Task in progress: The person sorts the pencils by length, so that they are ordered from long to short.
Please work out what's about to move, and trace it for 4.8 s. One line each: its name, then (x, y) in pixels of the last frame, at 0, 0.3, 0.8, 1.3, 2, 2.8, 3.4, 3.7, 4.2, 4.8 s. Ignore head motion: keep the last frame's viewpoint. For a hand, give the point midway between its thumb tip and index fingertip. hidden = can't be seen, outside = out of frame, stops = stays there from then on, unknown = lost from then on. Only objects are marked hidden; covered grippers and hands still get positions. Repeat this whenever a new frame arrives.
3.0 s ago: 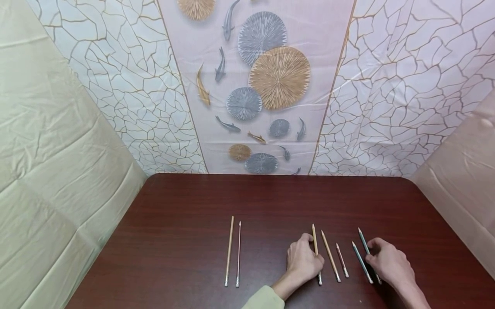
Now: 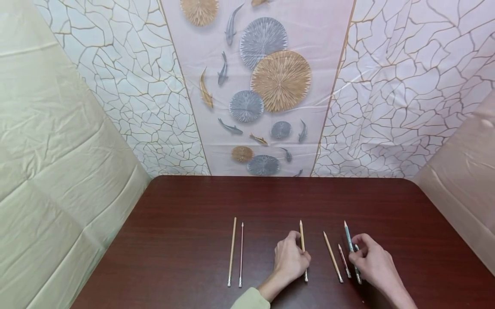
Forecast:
long yellow pencil: (303, 250) (299, 249) (293, 250) (287, 250) (279, 248) (271, 249) (264, 248) (261, 249) (258, 250) (257, 252)
long teal pencil: (352, 251) (349, 251) (344, 251) (337, 251) (330, 251) (320, 252) (317, 251) (315, 251) stops
left hand: (307, 244) (303, 244) (297, 244) (291, 244) (283, 242) (275, 243) (268, 243) (266, 244) (262, 244) (261, 246)
right hand: (356, 249) (354, 248) (348, 248) (340, 248) (333, 247) (325, 248) (322, 248) (320, 249) stops

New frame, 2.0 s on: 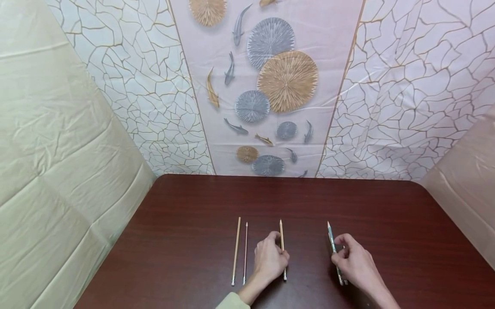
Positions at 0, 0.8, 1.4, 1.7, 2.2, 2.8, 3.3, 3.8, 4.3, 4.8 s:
long yellow pencil: (283, 249) (275, 249) (268, 248) (266, 249) (262, 250) (261, 252) (261, 249) (258, 251) (256, 252) (255, 254)
long teal pencil: (335, 252) (325, 253) (322, 253) (320, 253) (318, 252) (317, 253) (316, 253) (315, 254) stops
left hand: (287, 243) (280, 243) (273, 243) (270, 244) (266, 245) (265, 247) (265, 244) (263, 247) (261, 252) (260, 255)
right hand: (339, 249) (330, 250) (327, 249) (325, 250) (323, 250) (321, 250) (320, 251) (318, 250) stops

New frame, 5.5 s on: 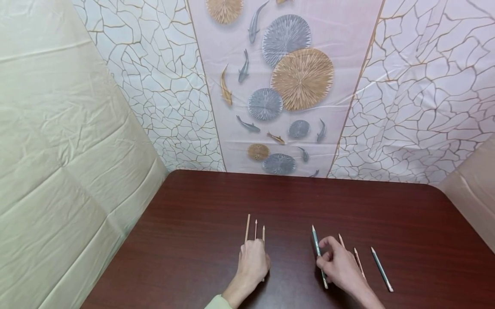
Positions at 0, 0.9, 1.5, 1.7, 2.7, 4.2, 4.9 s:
long teal pencil: (319, 256) (315, 255) (304, 256) (301, 258) (280, 258) (266, 258) (267, 259)
right hand: (324, 253) (320, 253) (313, 254) (308, 254) (287, 253) (277, 252) (276, 252)

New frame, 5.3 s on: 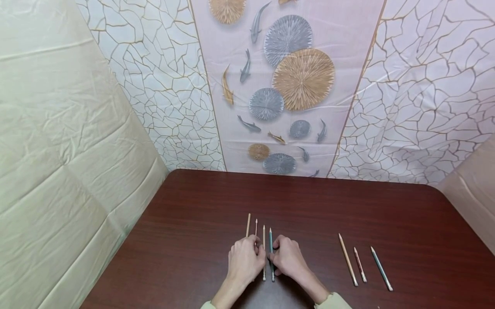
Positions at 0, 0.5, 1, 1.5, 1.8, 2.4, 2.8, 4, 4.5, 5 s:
long teal pencil: (271, 254) (272, 255) (286, 251) stops
left hand: (265, 244) (266, 244) (269, 244) (275, 244) (279, 244) (291, 245) (303, 246) (333, 250) (344, 251) (348, 252)
right hand: (275, 250) (275, 251) (281, 251) (293, 252) (304, 251) (331, 249) (344, 250) (374, 254) (381, 256) (385, 257)

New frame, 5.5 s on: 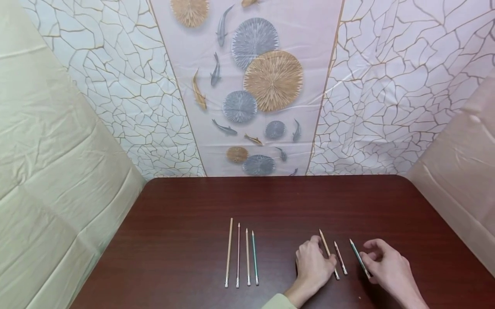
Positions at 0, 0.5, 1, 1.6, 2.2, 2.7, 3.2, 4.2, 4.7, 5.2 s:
shorter yellow pencil: (329, 254) (329, 254) (329, 254) (327, 252) (327, 253) (326, 254) (324, 253) (321, 252) stops

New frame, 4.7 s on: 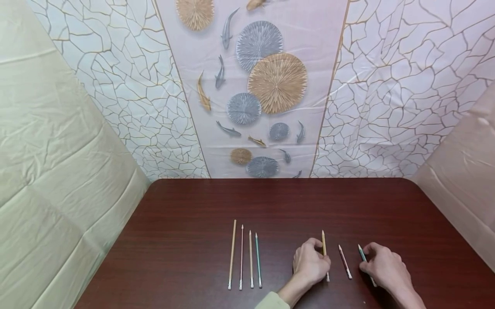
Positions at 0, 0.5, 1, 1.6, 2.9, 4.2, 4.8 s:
shorter yellow pencil: (326, 255) (322, 255) (315, 254) (299, 253) (274, 254) (269, 257) (268, 257)
short teal pencil: (367, 264) (365, 261) (357, 258) (343, 255) (328, 255) (322, 256) (306, 258)
left hand: (330, 250) (327, 249) (320, 249) (304, 248) (278, 250) (273, 258) (273, 259)
right hand: (366, 257) (367, 253) (359, 251) (346, 250) (332, 250) (326, 251) (311, 252)

